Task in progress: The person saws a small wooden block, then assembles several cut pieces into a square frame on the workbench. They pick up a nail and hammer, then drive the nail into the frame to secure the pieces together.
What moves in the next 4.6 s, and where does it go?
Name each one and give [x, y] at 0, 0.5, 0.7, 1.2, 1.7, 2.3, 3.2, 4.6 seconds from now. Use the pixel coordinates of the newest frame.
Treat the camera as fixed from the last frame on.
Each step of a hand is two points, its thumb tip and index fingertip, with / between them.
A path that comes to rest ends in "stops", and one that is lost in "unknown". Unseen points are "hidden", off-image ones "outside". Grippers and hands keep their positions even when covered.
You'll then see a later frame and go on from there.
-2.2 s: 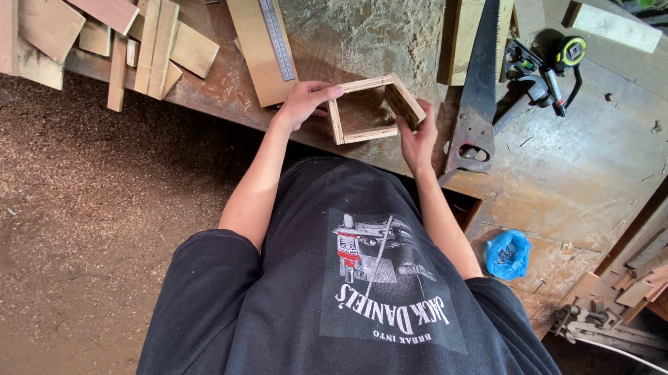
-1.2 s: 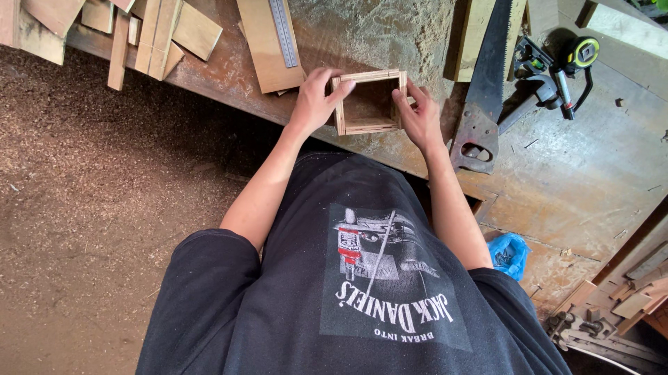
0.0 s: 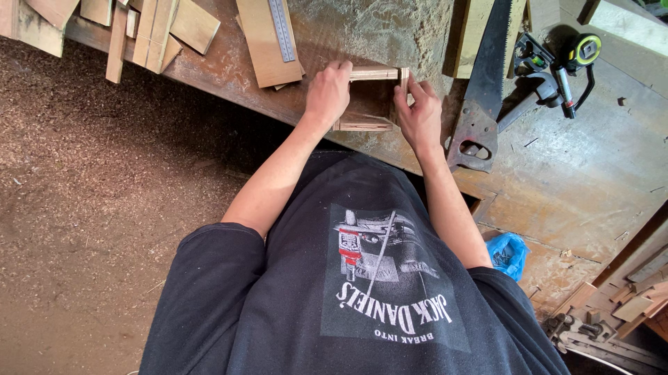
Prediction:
small plywood box frame: [365, 98] [367, 97] [368, 98] [370, 100] [369, 102] [375, 99] [364, 79] [357, 73]
dark-stained plywood piece: [403, 92] [402, 91] [402, 92] [405, 96] [416, 94] [436, 101] [420, 108] [420, 108]
left hand: [341, 76]/[344, 62] [343, 70]/[347, 54] [344, 72]/[346, 54] [346, 74]/[350, 54] [365, 92]/[355, 52] [358, 84]/[355, 53] [381, 109]/[376, 30] [396, 109]/[385, 29]
right hand: [398, 88]/[409, 71] [394, 88]/[407, 72] [395, 88]/[409, 72] [400, 95]/[413, 77] [395, 96]/[402, 71] [391, 100]/[395, 87] [389, 91]/[395, 80] [383, 90]/[397, 77]

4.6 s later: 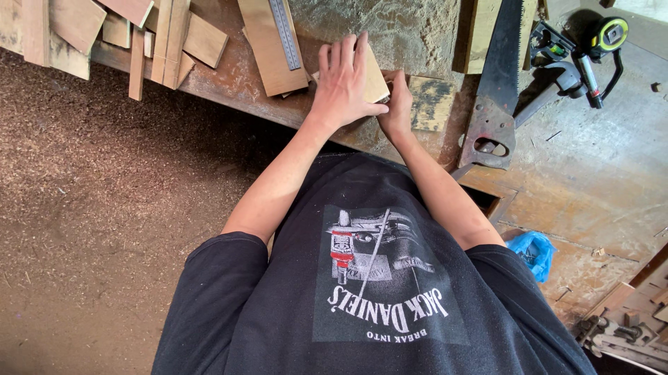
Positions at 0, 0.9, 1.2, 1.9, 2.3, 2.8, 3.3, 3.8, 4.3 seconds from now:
small plywood box frame: [361, 75] [332, 77] [342, 75] [414, 183] stops
left hand: [382, 110]/[360, 32] [355, 103]/[360, 53] [353, 108]/[377, 58] [320, 161]/[330, 119] [349, 242]/[359, 233] [418, 280]/[425, 272] [454, 319]/[457, 314] [452, 321]/[458, 317] [458, 312]/[461, 311]
right hand: [372, 91]/[384, 77] [350, 97]/[356, 81] [352, 105]/[359, 88] [343, 175]/[369, 164] [361, 245]/[376, 237] [449, 305]/[457, 304] [447, 302]/[450, 305] [439, 298]/[439, 295] [447, 305]/[445, 301]

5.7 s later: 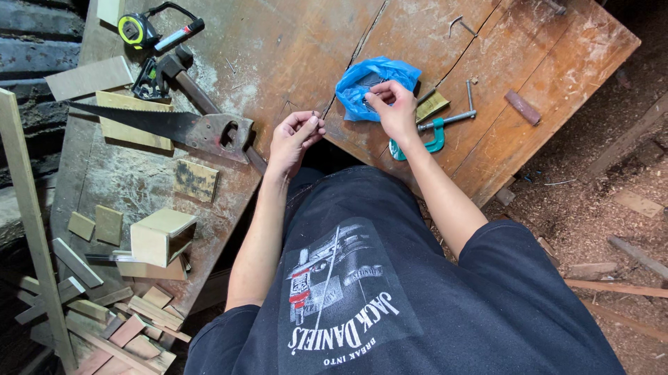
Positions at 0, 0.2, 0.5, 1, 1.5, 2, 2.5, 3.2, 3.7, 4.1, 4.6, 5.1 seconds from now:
claw hammer: [196, 94] [196, 94] [196, 94] [196, 94] [196, 94] [196, 94] [196, 94] [196, 94] [129, 108] [139, 104] [62, 193] [67, 304]
hand saw: [179, 127] [179, 127] [179, 127] [179, 127] [179, 127] [179, 127] [179, 127] [118, 126] [106, 158] [84, 167] outside [74, 185]
small metal nails: [317, 119] [309, 124] [283, 147] [222, 203] [161, 247] [131, 255] [123, 255] hidden hidden hidden hidden hidden
left hand: [312, 119]/[316, 115] [303, 126]/[306, 122] [280, 147]/[281, 143] [216, 207]/[220, 197] [153, 251]/[153, 235] [128, 258]/[124, 248] [121, 258]/[115, 246] [140, 233]/[142, 221] [170, 182]/[169, 169] [150, 196]/[153, 187] [75, 243]/[74, 223] [69, 294]/[79, 295]
right hand: [368, 96]/[373, 92] [369, 96]/[368, 90] [360, 90]/[363, 83] [321, 121]/[324, 116] [171, 253]/[169, 246] [142, 260]/[142, 252] [143, 237]/[145, 231] [190, 119]/[208, 111] [199, 159]/[195, 135] [192, 139]/[196, 135] [98, 213]/[106, 208] [120, 164]/[121, 140]

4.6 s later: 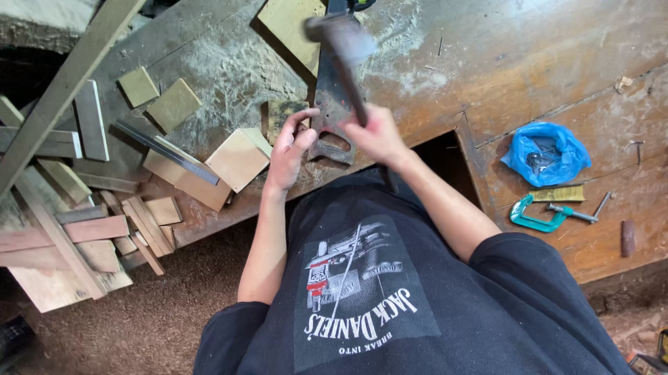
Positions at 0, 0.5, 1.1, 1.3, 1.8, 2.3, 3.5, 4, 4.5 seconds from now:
dark-stained plywood piece: [286, 118] [286, 118] [286, 118] [286, 118] [286, 118] [291, 108] [481, 30] stops
claw hammer: [353, 92] [237, 178] [273, 153] [316, 138] [331, 143] [277, 165] [357, 148] [341, 167] [314, 192]
hand saw: [333, 92] [322, 76] [405, 73] [435, 74] [507, 74] [520, 27] stops
thick yellowish wooden board: [292, 29] [292, 29] [292, 29] [292, 29] [292, 29] [292, 29] [292, 29] [373, 5] [406, 60]
left hand: [312, 135]/[317, 115] [225, 162]/[231, 170] [265, 138]/[268, 139] [304, 118]/[312, 122] [314, 124]/[324, 124] [277, 153]/[285, 147] [340, 133]/[349, 130] [329, 153]/[336, 148] [314, 169]/[321, 164]
right hand: [341, 124]/[350, 126] [326, 82]/[349, 68] [421, 60]/[424, 54] [454, 64]/[458, 59] [469, 64]/[506, 37] [304, 135]/[289, 77] [387, 79]/[419, 21] [368, 61]/[380, 8] [426, 103]/[422, 65]

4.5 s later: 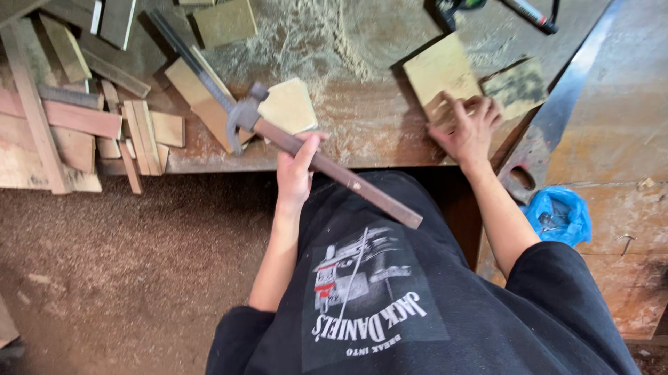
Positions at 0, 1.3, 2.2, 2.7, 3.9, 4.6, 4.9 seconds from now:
small plywood box frame: [287, 107] [287, 107] [287, 107] [287, 107] [287, 107] [287, 107] [288, 73]
claw hammer: [311, 158] [278, 134] [265, 98] [256, 90] [223, 92] [308, 107] [302, 72]
thick yellowish wooden board: [445, 81] [391, 55] stops
small metal nails: hidden [210, 107] [242, 111] [234, 108] [217, 118] [234, 69] hidden
left hand: [313, 138]/[322, 137] [210, 105]/[223, 91] [234, 107]/[242, 99] [210, 84]/[210, 70] [215, 124]/[214, 113] [232, 75]/[238, 64] [268, 99]/[239, 36]
right hand: [432, 129]/[446, 94] [266, 172]/[268, 170] [240, 120]/[247, 118] [242, 114]/[248, 112] [216, 121]/[223, 117] [283, 131]/[293, 127] [279, 110]/[293, 94]

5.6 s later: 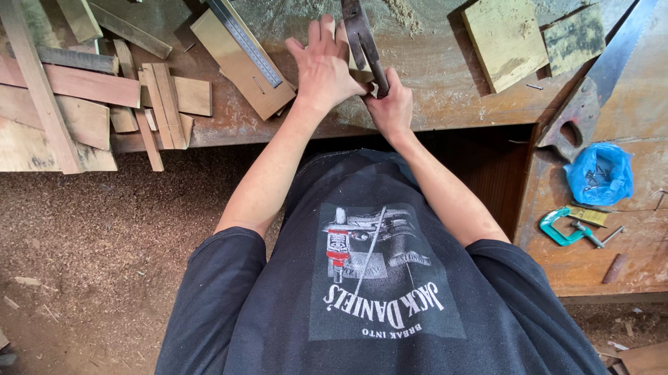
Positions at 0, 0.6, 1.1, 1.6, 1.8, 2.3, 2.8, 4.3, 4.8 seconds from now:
claw hammer: [372, 56] [382, 54] [382, 52] [381, 50] [378, 51] [381, 52] [382, 52] [413, 73] [414, 72]
left hand: [367, 89]/[337, 22] [364, 88]/[340, 17] [367, 86]/[343, 17] [366, 61]/[343, 10] [326, 16]/[341, 6] [344, 27]/[348, 16] [345, 31]/[349, 21] [350, 35]/[351, 8] [353, 34]/[354, 24]
right hand: [366, 87]/[382, 83] [368, 85]/[381, 77] [368, 83]/[383, 78] [368, 88]/[383, 80] [366, 90]/[381, 81] [369, 90]/[381, 80] [369, 91]/[381, 80] [399, 100]/[402, 102] [398, 100]/[403, 101]

